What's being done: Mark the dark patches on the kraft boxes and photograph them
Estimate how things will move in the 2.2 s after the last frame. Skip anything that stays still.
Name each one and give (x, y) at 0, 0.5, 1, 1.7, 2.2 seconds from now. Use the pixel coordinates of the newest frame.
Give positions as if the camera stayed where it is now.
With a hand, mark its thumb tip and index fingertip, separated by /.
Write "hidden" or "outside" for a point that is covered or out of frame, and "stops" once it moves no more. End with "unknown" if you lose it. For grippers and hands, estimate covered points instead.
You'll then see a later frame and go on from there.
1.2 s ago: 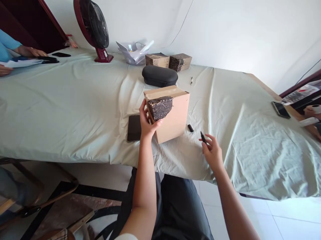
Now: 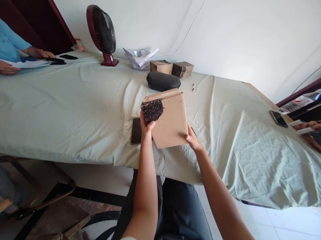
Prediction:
kraft cardboard box with a blackened corner: (167, 120) (178, 114) (176, 114) (179, 114) (181, 112)
black smartphone in a light case: (136, 131) (140, 128) (137, 126) (163, 115) (168, 119)
left hand: (155, 122)/(146, 104) (146, 130)/(134, 122) (144, 126)/(127, 120) (173, 119)/(150, 104) (180, 117)/(159, 107)
right hand: (184, 135)/(181, 118) (180, 130)/(189, 114) stops

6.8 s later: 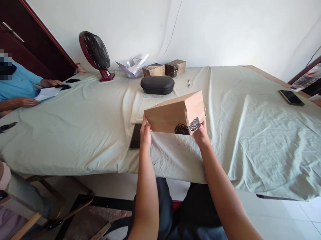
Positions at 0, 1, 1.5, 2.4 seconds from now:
kraft cardboard box with a blackened corner: (176, 115) (180, 114) (179, 118) (173, 125)
left hand: (150, 122)/(148, 114) (166, 133)/(165, 127) (168, 136)/(165, 126) (167, 130)/(159, 126)
right hand: (198, 125)/(199, 107) (186, 131)/(190, 114) unknown

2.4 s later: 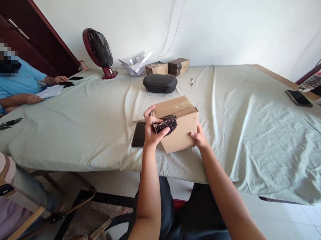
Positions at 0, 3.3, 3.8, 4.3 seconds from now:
kraft cardboard box with a blackened corner: (176, 124) (179, 124) (184, 122) (180, 121)
right hand: (190, 133)/(186, 118) (189, 129)/(187, 120) (203, 119)/(188, 125) (197, 122)/(191, 111)

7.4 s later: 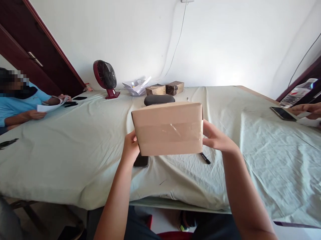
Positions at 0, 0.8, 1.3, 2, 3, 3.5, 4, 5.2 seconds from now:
kraft cardboard box with a blackened corner: (169, 129) (178, 130) (182, 133) (180, 129) (176, 125) (187, 125) (185, 125) (187, 132)
left hand: (145, 131)/(148, 136) (149, 135)/(158, 132) (153, 149)/(163, 134) (151, 134)/(150, 127) (150, 131)/(152, 134) (149, 135)/(157, 135) (156, 137)/(158, 139) (163, 143)/(158, 134)
right hand: (193, 140)/(188, 116) (186, 144)/(184, 132) (193, 147)/(198, 122) (207, 140)/(221, 118) (199, 143)/(209, 118) (221, 129)/(206, 118) unknown

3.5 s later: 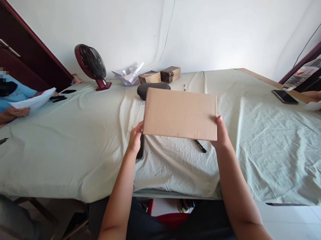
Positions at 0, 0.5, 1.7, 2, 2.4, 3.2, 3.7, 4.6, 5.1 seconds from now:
kraft cardboard box with a blackened corner: (181, 114) (179, 115) (180, 121) (171, 129) (171, 130) (171, 126) (175, 125) (173, 124) (157, 121)
black smartphone in a light case: (140, 148) (140, 148) (140, 148) (140, 147) (139, 146) (139, 144) (132, 139) stops
left hand: (139, 127)/(150, 127) (147, 129)/(150, 131) (154, 136)/(148, 125) (163, 148)/(150, 129) (162, 147)/(150, 129) (145, 143)/(133, 136) (140, 136)/(124, 128) (156, 141)/(151, 125) (151, 137)/(148, 123)

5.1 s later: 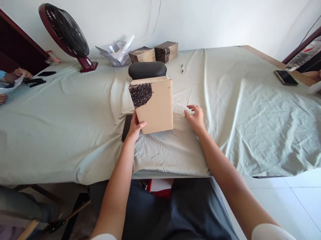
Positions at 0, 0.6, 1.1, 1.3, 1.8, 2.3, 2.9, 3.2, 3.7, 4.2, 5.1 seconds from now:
kraft cardboard box with a blackened corner: (153, 105) (158, 107) (160, 107) (161, 106) (165, 107) (165, 107) (163, 103) (162, 103) (164, 106) (167, 106) (168, 107)
black marker pen: hidden (185, 113) (196, 108) (187, 113) (222, 99) (187, 70) (188, 87) (185, 77) (174, 97) (187, 77) (188, 72)
left hand: (146, 122)/(142, 108) (149, 123)/(144, 106) (149, 123)/(144, 106) (150, 124)/(144, 106) (154, 126)/(143, 105) (160, 132)/(144, 104) (160, 131)/(142, 102) (160, 130)/(143, 102) (157, 126)/(146, 104) (160, 132)/(146, 104) (160, 132)/(146, 105)
right hand: (185, 111)/(186, 108) (184, 115)/(181, 113) (191, 114)/(200, 94) (187, 113)/(187, 100) (220, 90)/(213, 93) (159, 85)/(157, 93) (159, 96)/(157, 103) (161, 89)/(160, 94) (154, 93)/(158, 93) (164, 83)/(165, 89) (169, 80)/(169, 85)

